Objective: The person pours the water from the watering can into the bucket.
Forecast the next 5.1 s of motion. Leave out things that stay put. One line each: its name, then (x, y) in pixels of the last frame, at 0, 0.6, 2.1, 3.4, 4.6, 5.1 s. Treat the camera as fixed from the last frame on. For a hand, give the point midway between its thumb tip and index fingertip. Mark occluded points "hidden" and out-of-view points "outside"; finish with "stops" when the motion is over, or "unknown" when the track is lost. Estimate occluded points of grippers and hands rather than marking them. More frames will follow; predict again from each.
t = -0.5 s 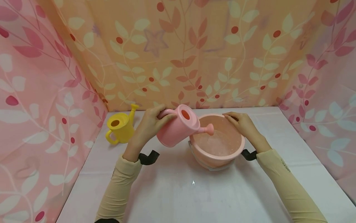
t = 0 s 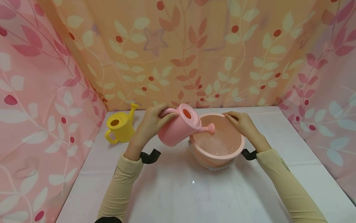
left hand: (173, 116) (174, 116) (175, 116) (176, 116) (180, 119) (179, 120)

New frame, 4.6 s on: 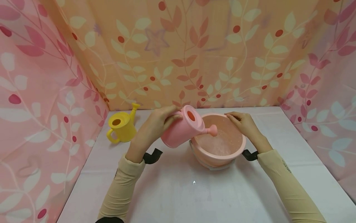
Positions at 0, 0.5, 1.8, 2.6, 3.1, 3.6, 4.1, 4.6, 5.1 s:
left hand: (181, 119) (180, 120) (181, 120) (181, 120) (181, 119) (185, 116) (186, 115) (189, 112) (189, 111)

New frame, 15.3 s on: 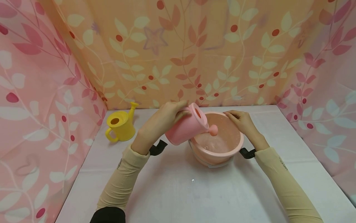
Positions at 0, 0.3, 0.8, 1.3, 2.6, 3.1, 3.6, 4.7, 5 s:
left hand: (187, 114) (187, 114) (187, 114) (188, 114) (192, 115) (193, 115) (195, 114) (199, 114) (196, 116)

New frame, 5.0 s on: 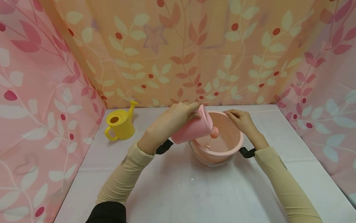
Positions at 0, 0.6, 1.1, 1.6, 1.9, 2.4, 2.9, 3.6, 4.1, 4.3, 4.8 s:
pink watering can: (192, 126) (192, 126) (190, 126) (189, 126) (187, 126) (184, 127) (180, 128) (177, 131) (175, 132) (173, 133) (168, 134)
left hand: (197, 115) (196, 116) (192, 115) (192, 111) (188, 116) (183, 120) (176, 121) (164, 126) (159, 129) (157, 131) (153, 134)

